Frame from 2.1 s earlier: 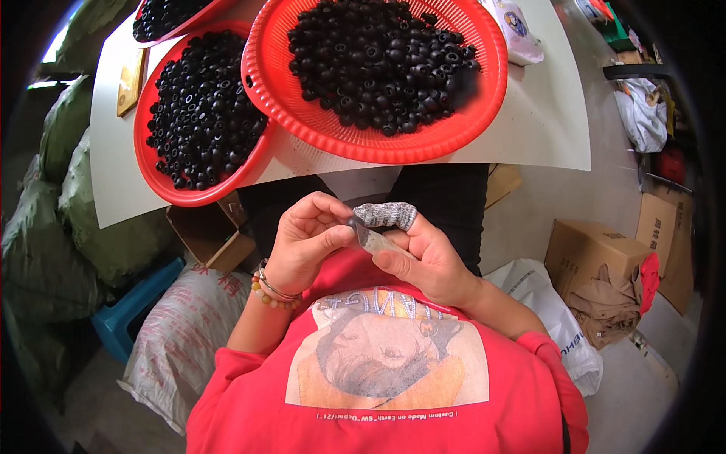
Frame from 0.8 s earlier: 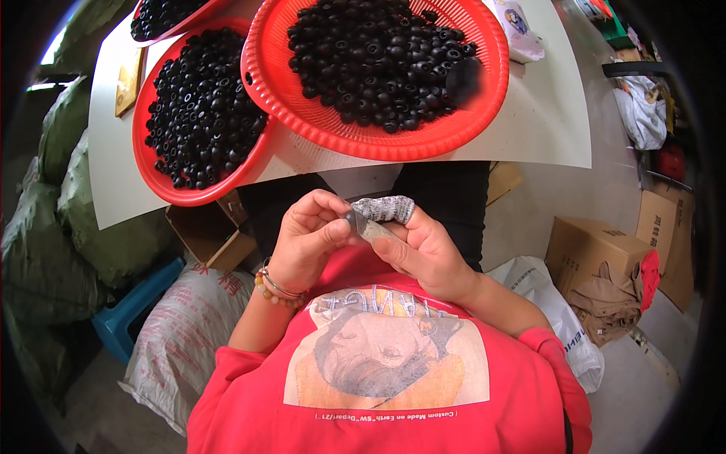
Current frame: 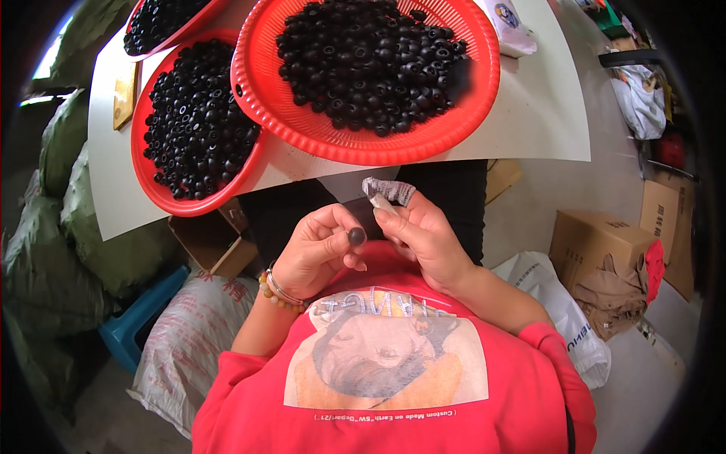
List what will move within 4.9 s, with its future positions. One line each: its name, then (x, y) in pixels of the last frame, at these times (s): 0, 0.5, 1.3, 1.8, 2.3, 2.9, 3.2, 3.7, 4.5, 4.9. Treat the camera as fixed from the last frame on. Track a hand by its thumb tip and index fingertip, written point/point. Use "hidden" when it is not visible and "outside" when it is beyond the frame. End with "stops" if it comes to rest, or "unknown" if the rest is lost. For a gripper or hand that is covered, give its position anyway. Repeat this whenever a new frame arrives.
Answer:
small knife with pale taped handle: (381, 203) (371, 217) (375, 216) (374, 215) (375, 218) (379, 232) (374, 229) (373, 228) (373, 226) (372, 233)
small black round cap: hidden hidden hidden hidden (299, 183) (347, 203) (354, 204) (353, 205) (346, 208) (344, 206)
left hand: (348, 232)/(349, 232) (192, 160)/(188, 153) (344, 124)/(337, 107) (365, 93)/(345, 85) (269, 173)/(299, 170) (328, 200)/(336, 198) (337, 204)/(338, 199) (343, 205)/(341, 196) (335, 205)/(335, 200) (329, 203)/(333, 198)
right hand: (386, 210)/(379, 202) (376, 220)/(366, 215) (376, 221)/(373, 219) (373, 219)/(365, 213) (379, 230)/(365, 206) (389, 247)/(369, 195) (383, 247)/(366, 202) (384, 240)/(367, 205) (385, 241)/(366, 218) (383, 244)/(369, 218)

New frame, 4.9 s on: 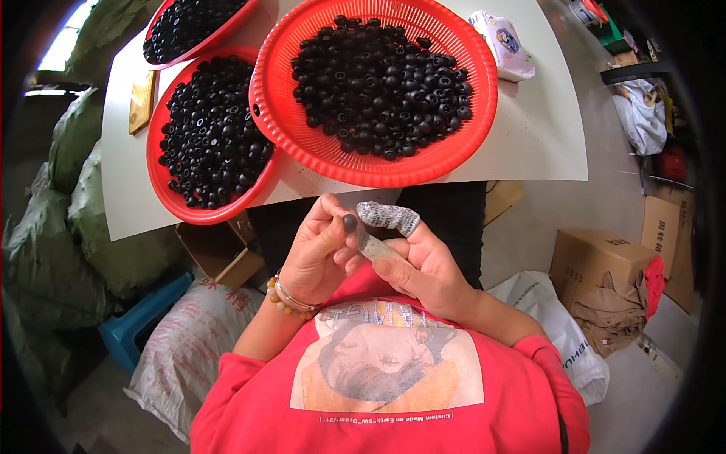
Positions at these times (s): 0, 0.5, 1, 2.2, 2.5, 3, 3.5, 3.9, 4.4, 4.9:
small knife with pale taped handle: (374, 249) (375, 249) (374, 244) (374, 244) (381, 222) (375, 224) (377, 230) (380, 225) (378, 230) (373, 231)
small black round cap: (349, 222) (354, 226) (353, 228) (351, 235) (351, 231) (312, 231) hidden hidden hidden hidden
small black round cap: hidden hidden hidden hidden hidden hidden hidden hidden (367, 165) (353, 153)
left hand: (336, 219)/(340, 215) (342, 223)/(344, 217) (341, 226)/(341, 219) (334, 214)/(349, 221) (337, 212)/(348, 224) (289, 216)/(300, 220) (290, 137)/(290, 125) (387, 153)/(348, 151) (383, 191)/(359, 163) (364, 168)/(355, 149)
right hand: (385, 258)/(372, 235) (383, 262)/(369, 233) (389, 255)/(367, 233) (391, 252)/(363, 224) (391, 226)/(377, 214) (375, 232)/(368, 218) (374, 237)/(373, 230) (377, 233)/(374, 223) (375, 236)/(369, 224) (369, 237)/(363, 224)

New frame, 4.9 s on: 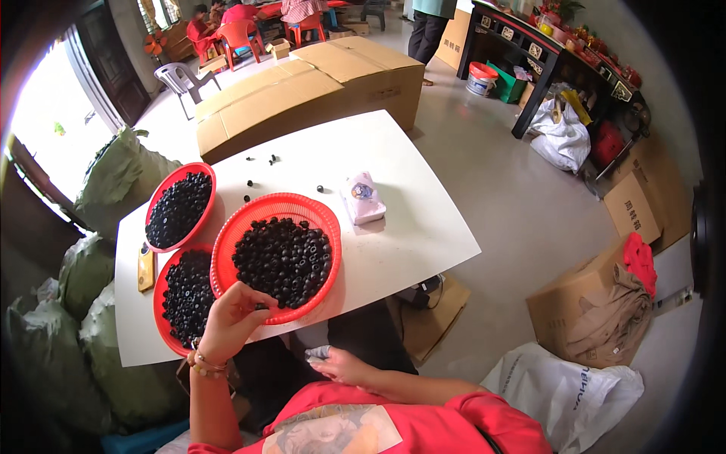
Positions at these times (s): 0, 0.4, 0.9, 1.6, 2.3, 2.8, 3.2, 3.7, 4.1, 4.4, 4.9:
small knife with pale taped handle: (315, 361) (313, 361) (306, 351) (293, 368) (291, 370) (292, 373) (290, 373) (289, 373) (289, 375) (292, 376) (301, 359)
small black round cap: (262, 306) (246, 346) (261, 353) (275, 357) (278, 361) (276, 361) (280, 363) (280, 365) (283, 368) stops
left hand: (270, 314)/(263, 304) (239, 346)/(250, 337) (254, 357)/(260, 346) (271, 360)/(271, 353) (272, 363)/(272, 357) (265, 360)/(269, 357) (268, 359)/(272, 358) (267, 357)/(275, 357) (271, 356)/(278, 358) (275, 360)/(280, 362) (277, 358)/(283, 363)
right hand: (312, 365)/(308, 358) (311, 369)/(302, 356) (314, 355)/(300, 342) (297, 376)/(287, 353) (297, 375)/(285, 358) (298, 380)/(287, 358) (296, 380)/(285, 360) (297, 381)/(283, 359) (298, 383)/(283, 361) (301, 382)/(286, 365) (306, 365)/(295, 350)

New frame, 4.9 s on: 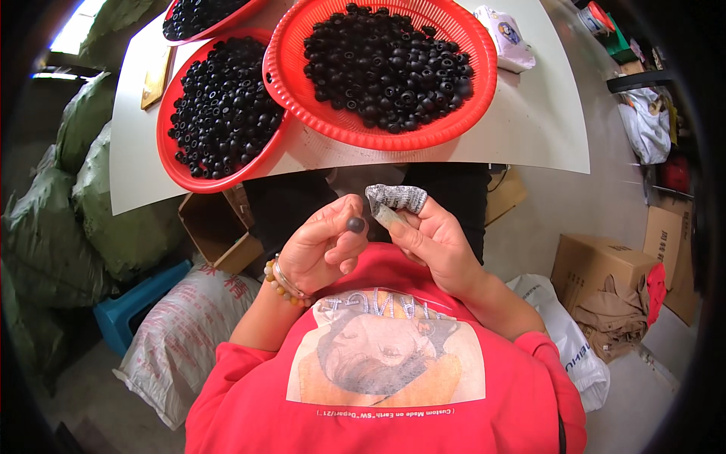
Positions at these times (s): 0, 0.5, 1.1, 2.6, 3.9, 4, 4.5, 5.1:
small knife with pale taped handle: (387, 216) (375, 236) (378, 236) (374, 219) (383, 230) (380, 232) (374, 233) (374, 235)
left hand: (345, 204)/(352, 215) (339, 203)/(356, 201) (344, 206)/(347, 216) (395, 107)/(397, 93) (345, 217)/(354, 198) (345, 218)/(351, 198) (344, 214)/(339, 210) (344, 217)/(340, 209)
right hand: (396, 228)/(379, 198) (390, 249)/(370, 210) (394, 245)/(371, 219) (372, 228)/(366, 212) (395, 240)/(376, 207) (392, 243)/(373, 207) (389, 245)/(370, 208) (384, 245)/(367, 213)

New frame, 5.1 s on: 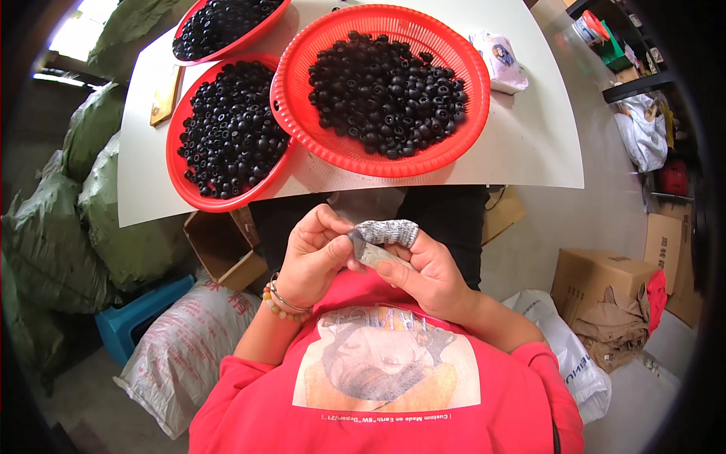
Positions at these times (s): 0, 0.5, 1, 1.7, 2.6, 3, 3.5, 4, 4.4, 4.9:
small knife with pale taped handle: (374, 255) (378, 256) (377, 261) (374, 253) (380, 254) (379, 252) (386, 226) (385, 220) (373, 252) (374, 255)
left hand: (346, 239)/(343, 231) (337, 230)/(345, 231) (338, 232)/(349, 234) (340, 234)/(344, 236) (352, 241)/(344, 232) (354, 241)/(345, 236) (353, 238)/(346, 234) (355, 239)/(349, 233) (331, 220)/(341, 224) (337, 223)/(346, 228)
right hand: (383, 264)/(368, 235) (392, 267)/(374, 228) (391, 272)/(370, 236) (385, 263)/(365, 236) (388, 267)/(372, 227) (385, 262)/(371, 226) (399, 234)/(385, 222) (389, 227)/(380, 209) (383, 261)/(368, 220) (385, 266)/(364, 231)

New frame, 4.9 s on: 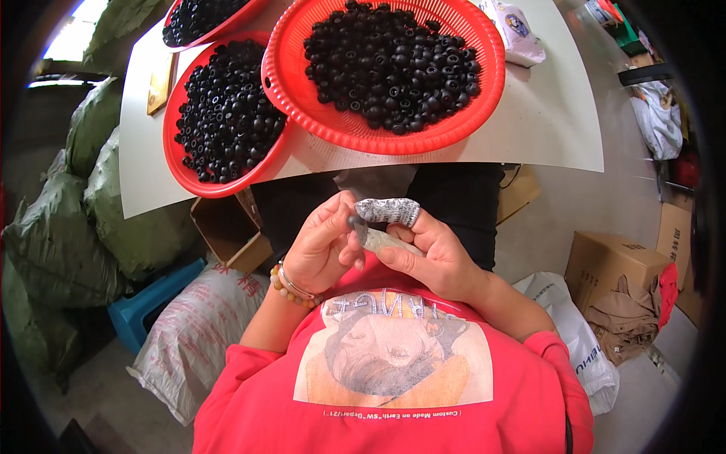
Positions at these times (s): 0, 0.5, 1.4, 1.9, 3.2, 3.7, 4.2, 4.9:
small knife with pale taped handle: (379, 239) (377, 239) (388, 209) (385, 213) (387, 221) (381, 228) (381, 228) (387, 205)
left hand: (340, 204)/(350, 210) (340, 207)/(350, 208) (348, 206)/(357, 211) (349, 212)/(353, 204) (358, 217)/(353, 207) (359, 217)/(353, 206) (356, 216)/(352, 207) (363, 224)/(359, 218)
right hand: (391, 252)/(368, 214) (388, 250)/(367, 219) (393, 220)/(382, 196) (396, 221)/(380, 196) (399, 227)/(379, 205) (395, 236)/(377, 204) (394, 235)/(376, 207) (386, 212)/(378, 193)

